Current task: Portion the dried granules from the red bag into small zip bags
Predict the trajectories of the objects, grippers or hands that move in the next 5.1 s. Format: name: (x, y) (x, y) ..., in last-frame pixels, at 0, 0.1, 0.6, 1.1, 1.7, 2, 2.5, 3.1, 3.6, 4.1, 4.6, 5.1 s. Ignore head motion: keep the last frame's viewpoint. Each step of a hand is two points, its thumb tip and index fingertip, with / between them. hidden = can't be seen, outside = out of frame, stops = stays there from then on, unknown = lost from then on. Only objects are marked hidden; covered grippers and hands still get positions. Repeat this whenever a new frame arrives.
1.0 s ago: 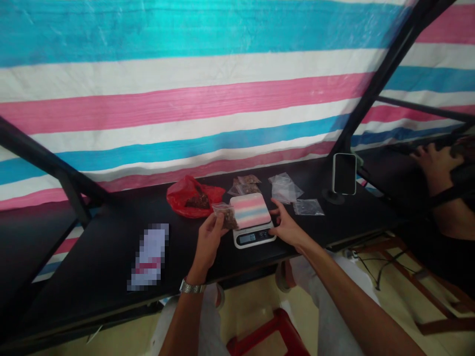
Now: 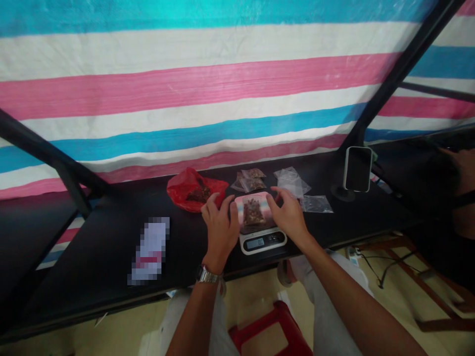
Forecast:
small clear zip bag of granules: (253, 213) (253, 213) (253, 213) (253, 213) (240, 212) (214, 202) (210, 202) (213, 203) (212, 205) (215, 204) (256, 215) (257, 215)
left hand: (233, 205)/(235, 198) (218, 206)/(224, 200) (189, 212)/(201, 212) (206, 210)/(217, 214) (220, 210)/(227, 206) (202, 193)/(214, 196) (199, 191)/(208, 200) (198, 193)/(207, 206) (198, 196)/(207, 204) (207, 206)/(212, 195) (226, 206)/(233, 206) (204, 205)/(208, 204)
right hand: (269, 195)/(269, 190) (282, 190)/(281, 187) (310, 190)/(304, 192) (281, 192)/(277, 195) (241, 191)/(244, 198) (208, 184)/(212, 184) (203, 192)/(202, 189) (204, 194)/(204, 189) (205, 193)/(204, 188) (214, 199)/(215, 197) (262, 199)/(259, 198) (297, 193)/(291, 192)

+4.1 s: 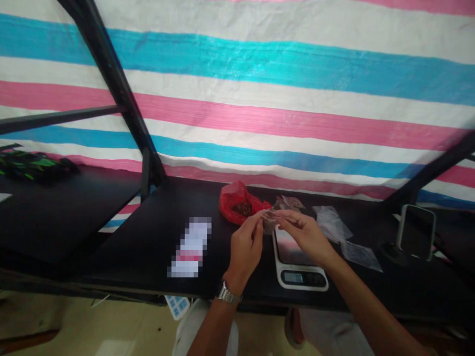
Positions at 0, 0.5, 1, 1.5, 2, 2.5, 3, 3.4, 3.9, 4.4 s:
small clear zip bag of granules: (269, 222) (297, 244) (298, 245) (298, 245) (298, 245) (287, 226) (253, 215) (253, 215) (256, 216) (252, 216)
left hand: (263, 221)/(268, 212) (277, 227)/(280, 228) (256, 219)/(256, 219) (262, 224)/(263, 225) (265, 226)/(266, 227) (277, 224)/(274, 222) (248, 203)/(252, 217) (247, 208)/(251, 220) (250, 208)/(252, 222) (247, 211)/(250, 218)
right hand: (275, 217)/(270, 214) (309, 230)/(303, 228) (345, 234)/(335, 232) (336, 237)/(325, 234) (308, 226)/(303, 223) (292, 216)/(289, 218) (249, 205)/(250, 199) (249, 206)/(248, 201) (254, 206)/(250, 203) (252, 210)/(245, 207)

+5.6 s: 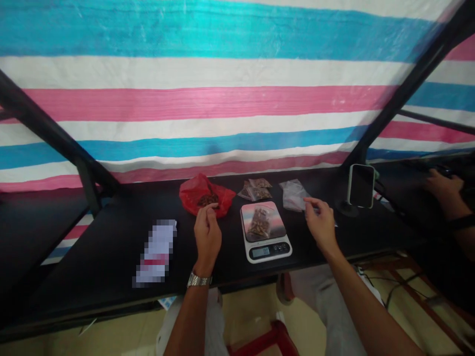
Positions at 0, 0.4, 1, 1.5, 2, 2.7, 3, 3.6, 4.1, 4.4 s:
small clear zip bag of granules: (259, 222) (259, 222) (259, 222) (259, 216) (262, 230) (259, 230) (259, 232) (255, 235) (276, 182) (259, 187)
right hand: (306, 204)/(301, 201) (307, 204)/(300, 203) (276, 208)/(272, 205) (274, 208)/(269, 210) (275, 215)/(274, 207) (269, 222)/(271, 213) (265, 222)/(265, 212) (258, 228)/(260, 225) (274, 169)/(275, 171) (266, 178)/(262, 177)

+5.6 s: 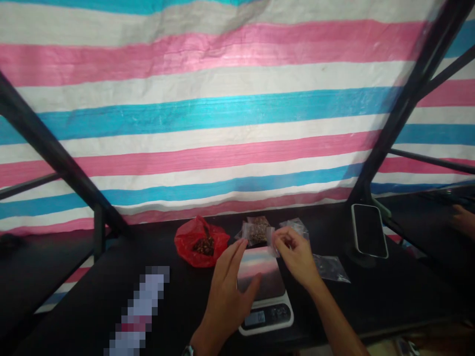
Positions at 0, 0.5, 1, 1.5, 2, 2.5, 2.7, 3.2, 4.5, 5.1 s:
small clear zip bag: (274, 240) (242, 277) (194, 264) (182, 273) (189, 282) (203, 284) (207, 282) (205, 281) (191, 275) (200, 260)
small clear plastic scoop: hidden hidden hidden hidden hidden hidden hidden (209, 251) (209, 240) (202, 251)
left hand: (252, 271)/(246, 243) (250, 279)/(251, 262) (199, 268)/(198, 253) (187, 271)/(187, 256) (197, 281)/(196, 267) (212, 287)/(210, 280) (217, 285)/(214, 278) (214, 283)/(213, 276) (198, 278)/(197, 259) (209, 261)/(202, 243)
right hand: (272, 234)/(274, 241) (248, 266)/(252, 277) (215, 245)/(212, 248) (209, 235)/(207, 236) (202, 243)/(198, 238) (212, 234)/(208, 232) (214, 241)/(212, 240) (211, 253)/(211, 253) (211, 238)/(211, 238) (206, 250)/(204, 248)

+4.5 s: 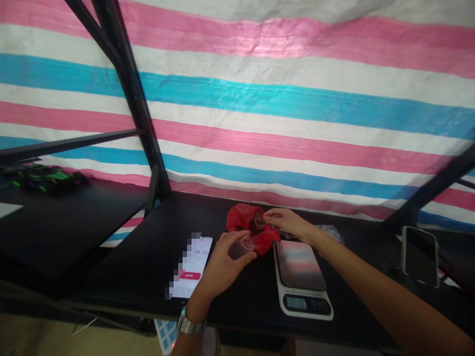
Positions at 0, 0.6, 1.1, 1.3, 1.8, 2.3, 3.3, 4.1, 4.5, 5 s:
small clear zip bag: (244, 246) (253, 236) (247, 234) (247, 243) (248, 260) (246, 255) (238, 249) (243, 242) (246, 240) (242, 241)
small clear plastic scoop: (259, 221) (261, 228) (264, 209) (259, 225) (255, 226) hidden hidden (255, 227) (249, 228) (244, 221)
left hand: (251, 251)/(250, 234) (261, 239)/(255, 221) (250, 234)/(244, 218) (253, 240)/(249, 228) (257, 252)/(258, 251) (254, 247)/(255, 244) (245, 238)/(245, 235) (249, 242)/(243, 228) (253, 243)/(246, 226) (249, 240)/(242, 225)
right hand: (262, 219)/(260, 219) (264, 228)/(263, 226) (264, 214)/(262, 205) (259, 226)/(259, 225) (258, 224)/(256, 222) (249, 231)/(247, 232) (247, 230)/(244, 233) (257, 223)/(257, 225) (253, 233)/(250, 229) (245, 228)/(244, 223)

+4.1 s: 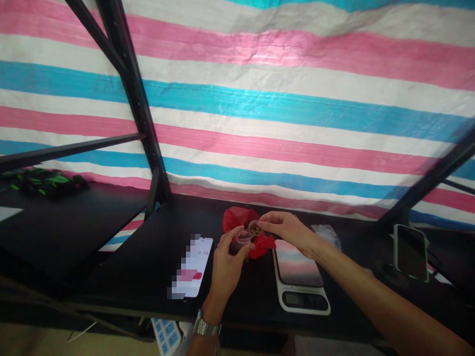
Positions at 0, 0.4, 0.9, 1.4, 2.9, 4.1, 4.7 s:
small clear zip bag: (243, 242) (246, 241) (242, 241) (232, 244) (245, 262) (243, 249) (238, 245)
small clear plastic scoop: (255, 227) (249, 228) (244, 221) (252, 226) hidden (244, 231) hidden
left hand: (249, 242)/(243, 229) (253, 243)/(246, 227) (249, 240)/(242, 226) (238, 240)/(232, 229) (255, 251)/(253, 248) (251, 249)/(241, 233) (245, 245)/(234, 231)
right hand: (256, 223)/(256, 225) (252, 233)/(250, 229) (245, 228)/(244, 224) (251, 228)/(250, 227) (251, 235)/(250, 234) (250, 236)/(245, 232) (251, 229)/(249, 237)

